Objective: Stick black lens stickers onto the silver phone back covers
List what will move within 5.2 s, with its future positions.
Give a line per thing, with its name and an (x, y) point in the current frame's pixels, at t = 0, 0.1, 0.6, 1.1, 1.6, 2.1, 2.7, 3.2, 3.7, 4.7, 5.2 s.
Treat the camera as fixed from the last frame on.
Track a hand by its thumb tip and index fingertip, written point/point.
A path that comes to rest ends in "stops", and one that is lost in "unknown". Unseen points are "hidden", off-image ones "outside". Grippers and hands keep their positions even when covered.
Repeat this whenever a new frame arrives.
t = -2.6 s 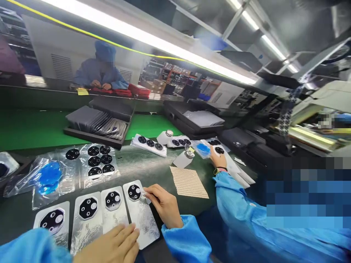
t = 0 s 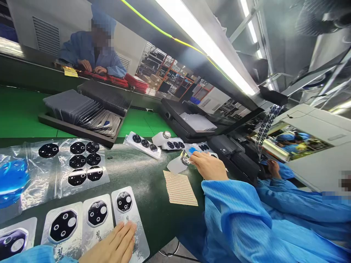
small white wiping cloth: (189, 156) (189, 156) (160, 193) (131, 210) (130, 211) (130, 209) (129, 210) (129, 211) (130, 210) (176, 180) (191, 156)
right hand: (194, 158)/(193, 163) (193, 158)/(192, 163) (163, 185)/(160, 188) (135, 207)/(133, 210) (135, 209)/(133, 210) (136, 208)/(134, 210) (137, 208)/(133, 210) (137, 209)/(133, 211) (138, 209)/(134, 211) (178, 176)/(176, 176) (198, 160)/(200, 162)

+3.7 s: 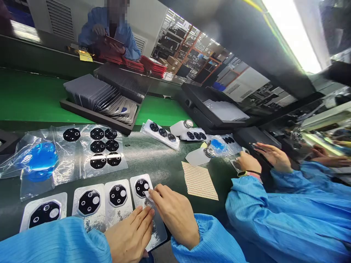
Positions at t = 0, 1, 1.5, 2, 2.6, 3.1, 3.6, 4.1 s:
small white wiping cloth: (148, 195) (201, 171) (217, 147) (214, 150) (143, 190) (146, 186) (157, 197) (164, 200)
right hand: (156, 195)/(152, 196) (204, 167)/(199, 167) (226, 151)/(228, 154) (209, 154)/(211, 158) (148, 187)/(147, 193) (155, 184)/(150, 190) (157, 189)/(154, 194) (157, 196)/(159, 202)

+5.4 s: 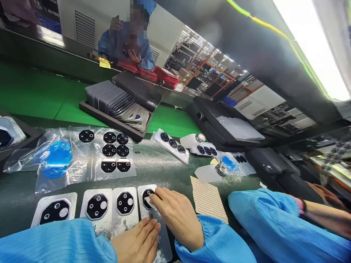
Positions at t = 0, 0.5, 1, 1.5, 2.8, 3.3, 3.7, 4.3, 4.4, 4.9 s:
small white wiping cloth: (150, 200) (150, 202) (151, 203) (151, 204) (160, 204) (160, 212) stops
left hand: (158, 255)/(159, 237) (159, 259)/(160, 237) (159, 260)/(160, 237) outside/(160, 237) outside/(160, 236) outside/(160, 235) outside/(160, 236) (159, 262)/(160, 236) outside/(159, 236) outside/(158, 236)
right hand: (157, 199)/(155, 205) (157, 200)/(155, 204) (157, 199)/(156, 205) (157, 199)/(155, 205) (161, 196)/(162, 202) (161, 202)/(162, 209) (161, 204)/(162, 210) stops

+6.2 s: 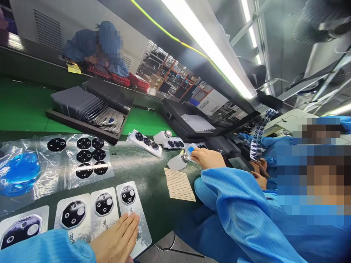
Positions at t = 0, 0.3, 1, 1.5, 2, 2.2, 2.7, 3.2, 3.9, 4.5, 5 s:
small white wiping cloth: (190, 154) (188, 156) (132, 203) (109, 216) (109, 217) (110, 218) (109, 216) (109, 218) (105, 209) (102, 211) (102, 212)
left hand: (138, 256)/(138, 229) (140, 258)/(138, 229) outside/(124, 244) stops
right hand: (193, 156)/(194, 160) (190, 157)/(193, 161) (138, 192)/(137, 197) (115, 212)/(113, 217) (118, 215)/(112, 218) (119, 215)/(113, 219) (118, 214)/(113, 218) (117, 213)/(113, 218) (110, 205)/(111, 212) (108, 207)/(107, 215) (109, 208)/(107, 214)

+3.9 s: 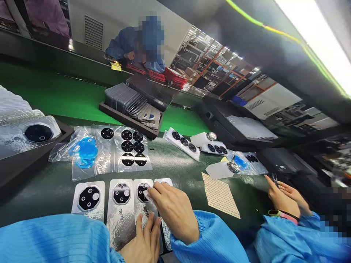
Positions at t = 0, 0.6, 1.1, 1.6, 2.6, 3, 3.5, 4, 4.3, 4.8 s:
small white wiping cloth: (148, 194) (145, 195) (144, 195) (145, 195) (144, 194) (143, 194) (144, 195) (129, 205) (125, 203) (124, 202)
left hand: (157, 246)/(160, 231) (158, 245)/(161, 232) (158, 245)/(162, 231) (159, 245)/(161, 231) (158, 244)/(161, 231) (157, 245)/(161, 231) (159, 243)/(161, 231) (147, 249)/(149, 234) (145, 247)/(148, 234) unknown
right hand: (152, 192)/(153, 198) (150, 193)/(150, 200) (151, 194)/(149, 199) (151, 195)/(150, 199) (148, 193)/(148, 198) (149, 193)/(148, 199) (150, 191)/(150, 198) (133, 201)/(134, 205) (130, 202)/(131, 208) (130, 200)/(130, 208)

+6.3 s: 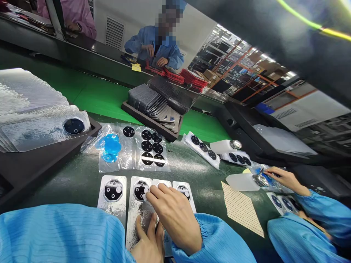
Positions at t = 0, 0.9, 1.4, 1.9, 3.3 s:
small white wiping cloth: (146, 198) (146, 195) (142, 191) stops
right hand: (150, 201)/(152, 204) (151, 195)/(152, 202) (147, 188)/(148, 197) (146, 189)/(147, 196) (149, 190)/(148, 196)

